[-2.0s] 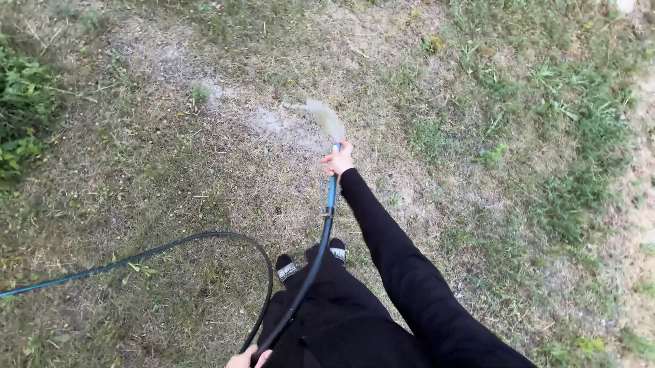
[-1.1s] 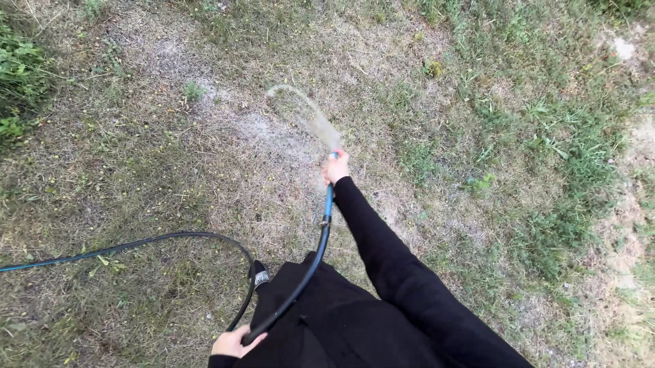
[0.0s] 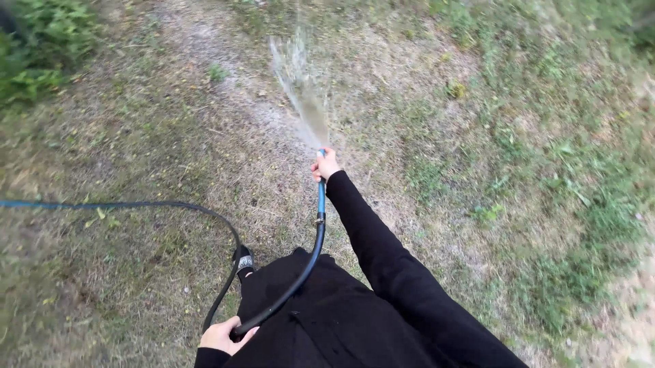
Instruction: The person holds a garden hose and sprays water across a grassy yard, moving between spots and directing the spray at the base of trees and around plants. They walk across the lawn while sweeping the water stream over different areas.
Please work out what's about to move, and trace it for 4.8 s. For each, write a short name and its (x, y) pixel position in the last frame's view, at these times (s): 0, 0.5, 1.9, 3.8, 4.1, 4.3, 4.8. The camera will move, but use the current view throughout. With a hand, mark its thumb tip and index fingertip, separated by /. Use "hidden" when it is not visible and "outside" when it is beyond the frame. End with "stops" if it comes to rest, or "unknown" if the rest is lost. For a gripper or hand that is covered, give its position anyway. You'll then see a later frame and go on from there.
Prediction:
black and blue garden hose: (320, 231) (313, 236) (371, 235) (418, 158) (422, 158) (426, 150) (456, 81)
left hand: (257, 329)/(238, 330) (266, 346)/(248, 350) unknown
right hand: (318, 158)/(321, 150) (302, 165)/(304, 155) (422, 195)/(414, 202) (469, 132)/(475, 136) (478, 125)/(486, 123) (466, 112)/(476, 112) (501, 72)/(507, 77)

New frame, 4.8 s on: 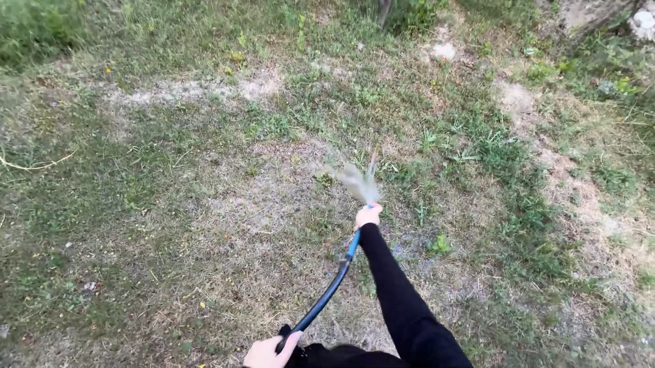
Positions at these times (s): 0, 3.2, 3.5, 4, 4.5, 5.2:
black and blue garden hose: (342, 272) (344, 21) outside outside (407, 5) (409, 23)
left hand: (295, 333)/(283, 348) (316, 50)/(309, 60) outside outside (393, 13)/(387, 24) (391, 26)/(383, 37)
right hand: (361, 208)/(368, 206) outside outside outside outside (420, 12)/(423, 13)

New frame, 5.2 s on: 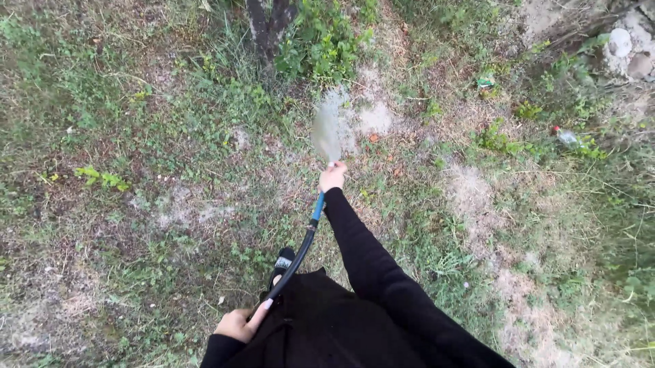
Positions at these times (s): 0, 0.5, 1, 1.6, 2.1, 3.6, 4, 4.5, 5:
black and blue garden hose: (309, 235) (269, 290) (276, 315) (321, 350) outside outside outside outside outside
left hand: (265, 306)/(255, 322) outside outside outside outside outside outside outside outside
right hand: (331, 165)/(337, 163) (265, 205)/(271, 199) (292, 220)/(298, 214) (355, 251)/(357, 245) (380, 303)/(384, 299) (451, 335)/(452, 330) outside outside (405, 335)/(403, 328)

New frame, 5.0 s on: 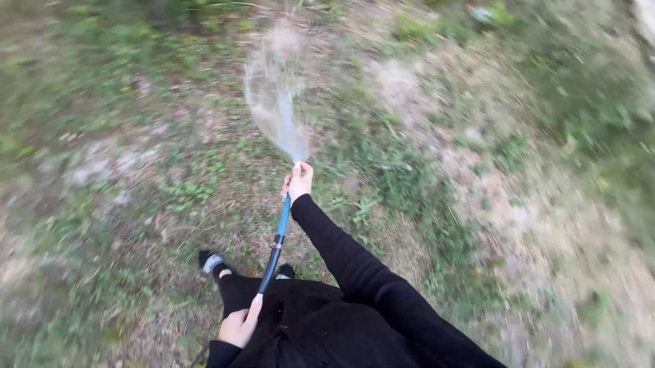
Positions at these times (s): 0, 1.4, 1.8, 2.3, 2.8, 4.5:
black and blue garden hose: (275, 255) (182, 217) (143, 208) (122, 201) (89, 218) (87, 273)
left hand: (257, 301)/(254, 323) (165, 264)/(175, 285) (133, 254)/(148, 271) (119, 248)/(136, 265) (98, 265)/(120, 281) unknown
right hand: (298, 166)/(299, 165) (187, 107)/(189, 115) (160, 76)/(162, 80) (105, 100)/(106, 84) (38, 113)/(38, 106) outside

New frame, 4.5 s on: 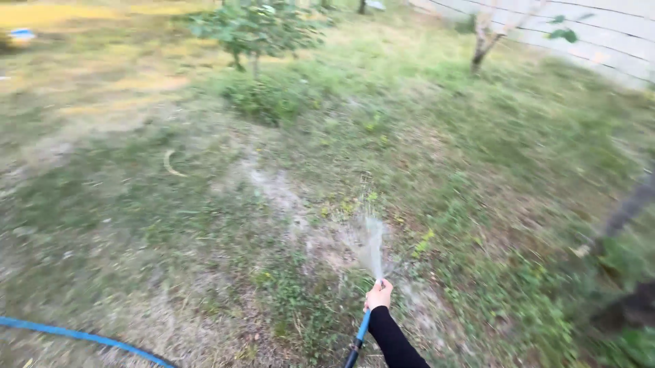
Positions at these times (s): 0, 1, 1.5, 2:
black and blue garden hose: (353, 356) (372, 367) outside (385, 357)
right hand: (376, 282)/(380, 280) (390, 294)/(393, 290) (390, 292)/(391, 290) (410, 283)/(412, 283)

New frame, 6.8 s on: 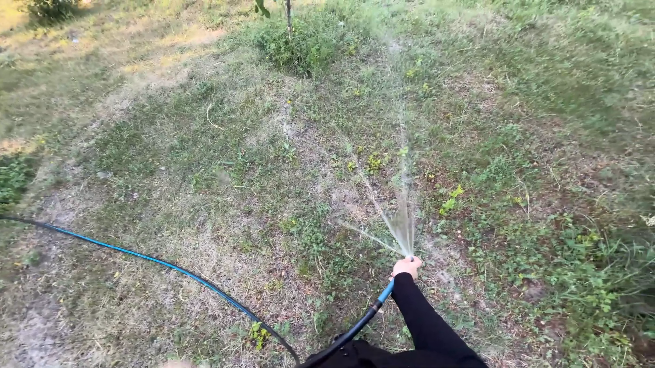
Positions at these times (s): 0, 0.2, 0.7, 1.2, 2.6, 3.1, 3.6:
black and blue garden hose: (369, 314) (362, 314) (383, 297) (342, 259) (296, 174) (281, 160) (226, 153)
right hand: (409, 257)/(412, 256) (401, 251)/(404, 251) (406, 237)/(411, 232) (357, 186)/(358, 189) (297, 130)/(297, 129) (276, 117)/(275, 121) (224, 118)/(224, 119)

